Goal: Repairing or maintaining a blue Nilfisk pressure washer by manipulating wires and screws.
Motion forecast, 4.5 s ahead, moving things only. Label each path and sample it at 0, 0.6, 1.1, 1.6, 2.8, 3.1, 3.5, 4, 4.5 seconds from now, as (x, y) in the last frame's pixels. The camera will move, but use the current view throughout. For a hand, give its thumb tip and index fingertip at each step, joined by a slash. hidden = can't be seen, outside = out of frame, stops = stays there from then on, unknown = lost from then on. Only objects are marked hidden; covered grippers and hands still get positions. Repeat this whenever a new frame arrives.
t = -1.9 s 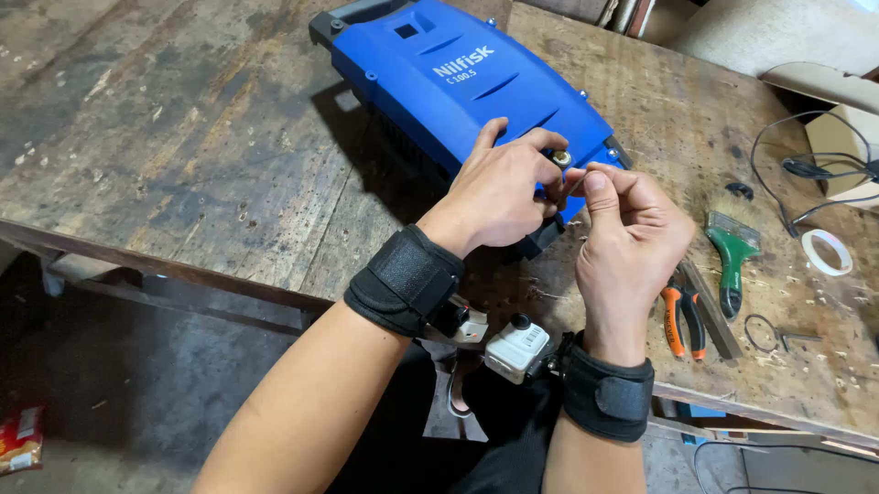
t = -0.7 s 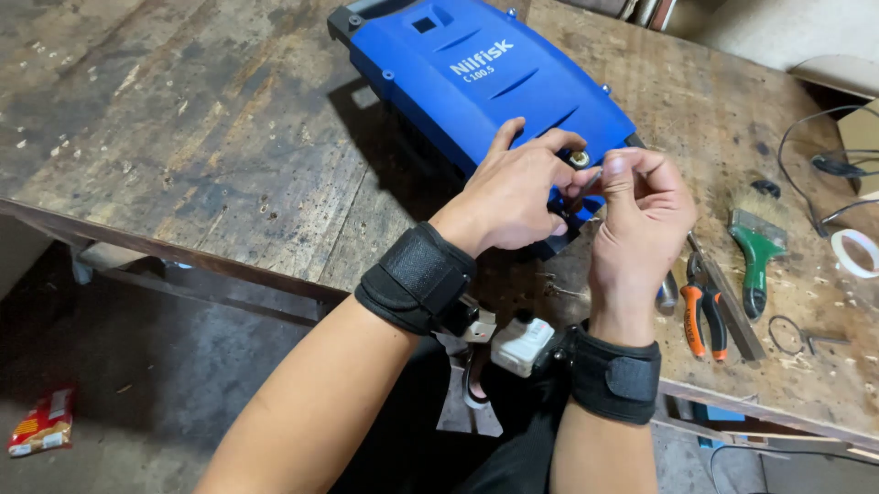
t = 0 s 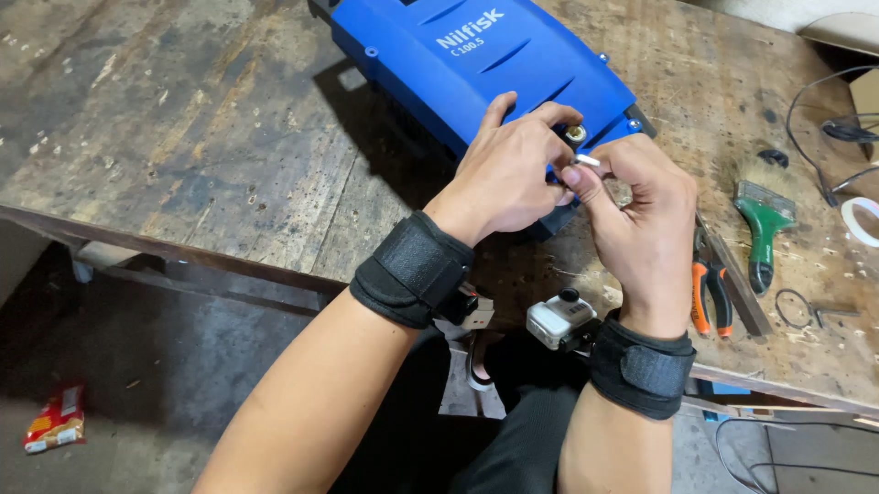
small silver L-shaped hex key: (584, 162) (576, 181) (572, 167) (587, 175) (575, 176) (590, 159) (598, 194) (592, 159) (590, 160)
left hand: (576, 191)/(564, 184) (551, 228)/(564, 198) (568, 204)/(571, 197) (576, 201)/(566, 196) (570, 200)/(568, 192) (567, 182)/(558, 176) (578, 178)/(567, 184) (575, 192)/(567, 186) (575, 201)/(563, 194)
right hand: (568, 174)/(591, 177) (600, 162)/(614, 176) (586, 151)/(602, 190) (603, 175)/(589, 150) (571, 156)/(587, 161) (574, 146)/(592, 164) (584, 155)/(596, 166) (620, 144)/(598, 148) (618, 127)/(584, 163)

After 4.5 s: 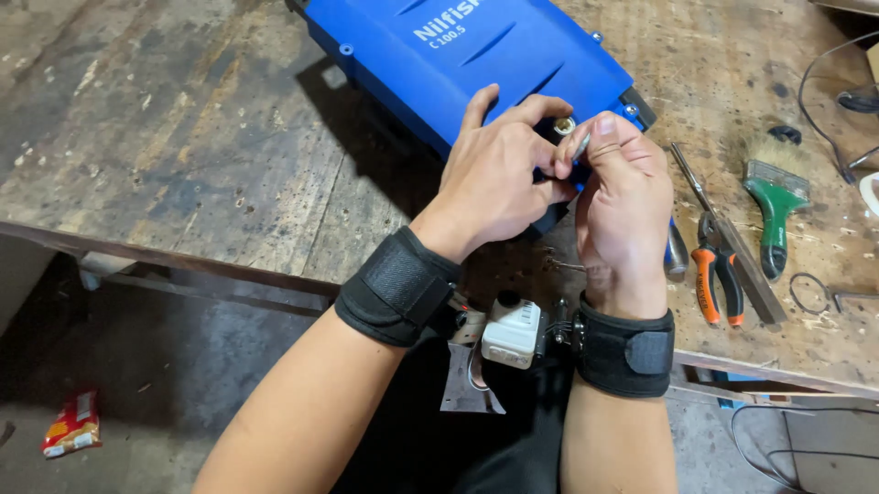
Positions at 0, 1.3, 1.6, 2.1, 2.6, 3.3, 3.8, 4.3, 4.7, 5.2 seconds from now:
small silver L-shaped hex key: (581, 148) (569, 175) (567, 175) (607, 180) (581, 176) (583, 176) (575, 150) (561, 145) (553, 151) (554, 160)
left hand: (568, 192)/(555, 185) (544, 177)/(555, 179) (547, 173)/(556, 177) (578, 164)/(546, 174) (556, 184)/(551, 179) (552, 191)/(546, 187) (554, 190)/(554, 153) (561, 184)/(576, 90) (536, 181)/(577, 110) (546, 251)/(601, 89)
right hand: (609, 113)/(575, 152) (593, 189)/(582, 171) (595, 193)/(578, 172) (588, 179)/(581, 164) (607, 189)/(607, 156) (612, 183)/(621, 156) (586, 146)/(592, 121) (572, 171)/(563, 109) (538, 175)/(548, 121) (532, 189)/(539, 127)

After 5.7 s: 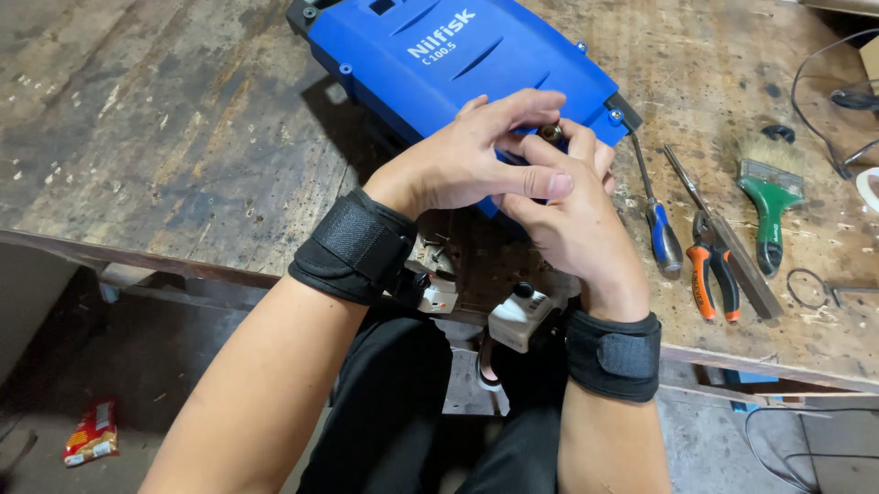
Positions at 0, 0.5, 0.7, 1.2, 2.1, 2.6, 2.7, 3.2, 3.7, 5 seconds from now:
small silver L-shaped hex key: (535, 179) (536, 194) (538, 201) (500, 209) (525, 200) (553, 199) (559, 195) (569, 176) (562, 158) (544, 169)
left hand: (559, 190)/(558, 102) (559, 165)/(556, 110) (561, 164)/(554, 111) (556, 198)/(560, 122) (552, 170)/(556, 116) (563, 176)/(549, 172) (558, 172)/(547, 178) (546, 181)/(546, 176) (547, 184)/(542, 172) (546, 193)/(555, 120)
right hand: (501, 207)/(505, 143) (498, 213)/(533, 132) (489, 227)/(526, 134) (498, 238)/(513, 188) (515, 216)/(542, 150) (552, 221)/(560, 173) (560, 221)/(565, 185) (594, 192)/(602, 183) (581, 152)/(594, 140) (556, 175)/(545, 154)

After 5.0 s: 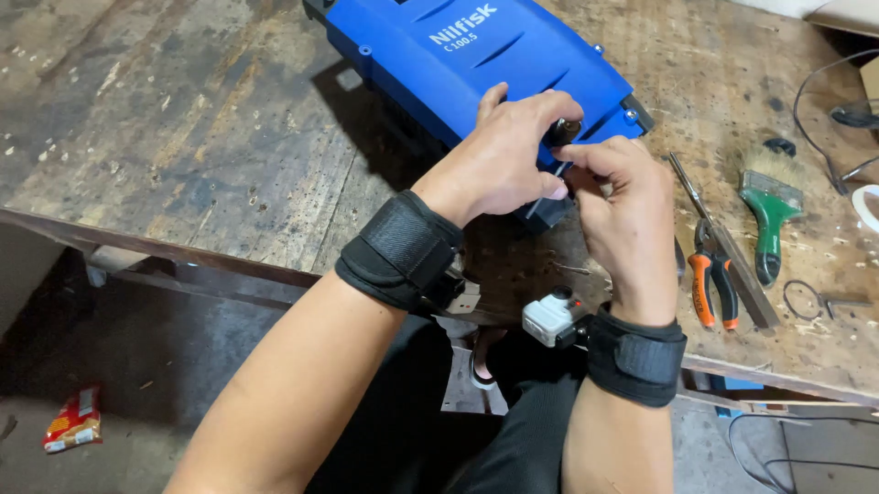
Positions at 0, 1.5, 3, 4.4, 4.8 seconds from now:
small silver L-shaped hex key: (563, 167) (575, 168) (578, 153) (569, 177) (573, 180)
left hand: (562, 192)/(576, 119) (558, 176)/(564, 177) (552, 183)/(551, 177) (557, 194)/(554, 188) (559, 197)/(558, 189)
right hand: (574, 174)/(566, 153) (592, 153)/(597, 152) (626, 127)/(593, 152) (592, 137)/(597, 160) (599, 143)/(606, 159)

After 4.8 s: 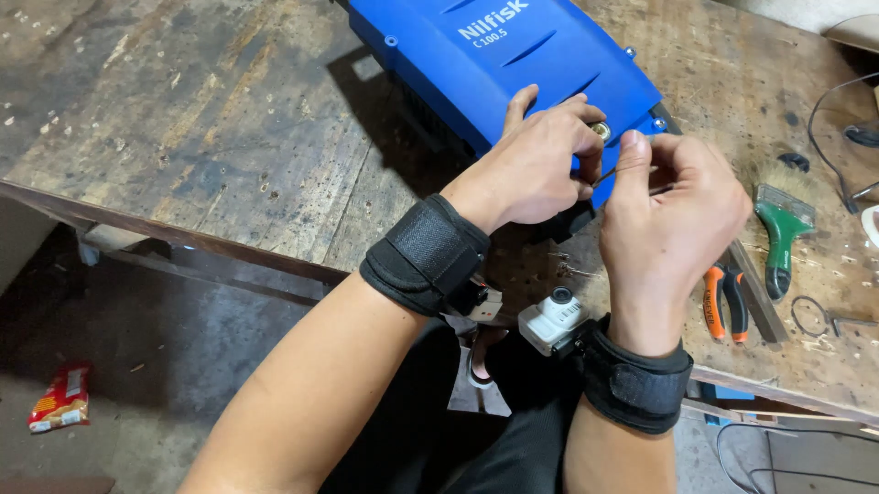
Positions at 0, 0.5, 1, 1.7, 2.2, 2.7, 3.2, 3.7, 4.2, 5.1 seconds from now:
small silver L-shaped hex key: (604, 177) (614, 141) (605, 170) (623, 159) (641, 143) (600, 174) (598, 173) (600, 173) (623, 179) (614, 135)
left hand: (584, 194)/(583, 185) (585, 197)/(586, 192) (587, 187)/(581, 184) (585, 190)/(584, 182) (570, 196)/(593, 185) (576, 191)/(585, 179) (577, 190)/(586, 179) (593, 184)/(587, 170) (587, 182)/(587, 174) (586, 206)/(615, 92)
right hand: (636, 141)/(641, 158) (615, 145)/(610, 137) (618, 131)/(647, 152) (660, 125)/(634, 133) (645, 147)/(645, 128) (616, 179)/(614, 173) (612, 177)/(611, 175) (610, 174)/(610, 170) (660, 200)/(655, 188) (590, 151)/(623, 121)

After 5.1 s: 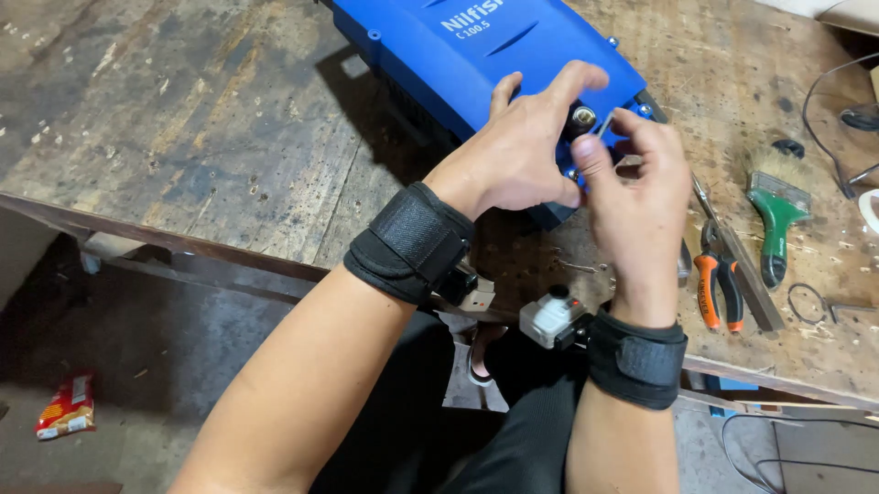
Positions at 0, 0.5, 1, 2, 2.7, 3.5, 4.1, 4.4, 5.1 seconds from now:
small silver L-shaped hex key: (603, 128) (563, 156) (586, 159) (627, 165) hidden hidden (604, 185) (615, 159) hidden
left hand: (578, 201)/(602, 84) (561, 227)/(608, 50) (567, 241)/(618, 72) (622, 148)/(608, 57) (618, 133)/(605, 54) (605, 94)/(596, 38) (618, 114)/(599, 58) (616, 119)/(596, 62) (616, 102)/(602, 58)
right hand: (579, 145)/(611, 114) (542, 174)/(544, 130) (543, 182)/(536, 190) (656, 183)/(670, 171) (569, 158)/(644, 80) (511, 184)/(537, 146) (602, 231)/(621, 178) (652, 180)/(660, 165) (533, 171)/(550, 134)

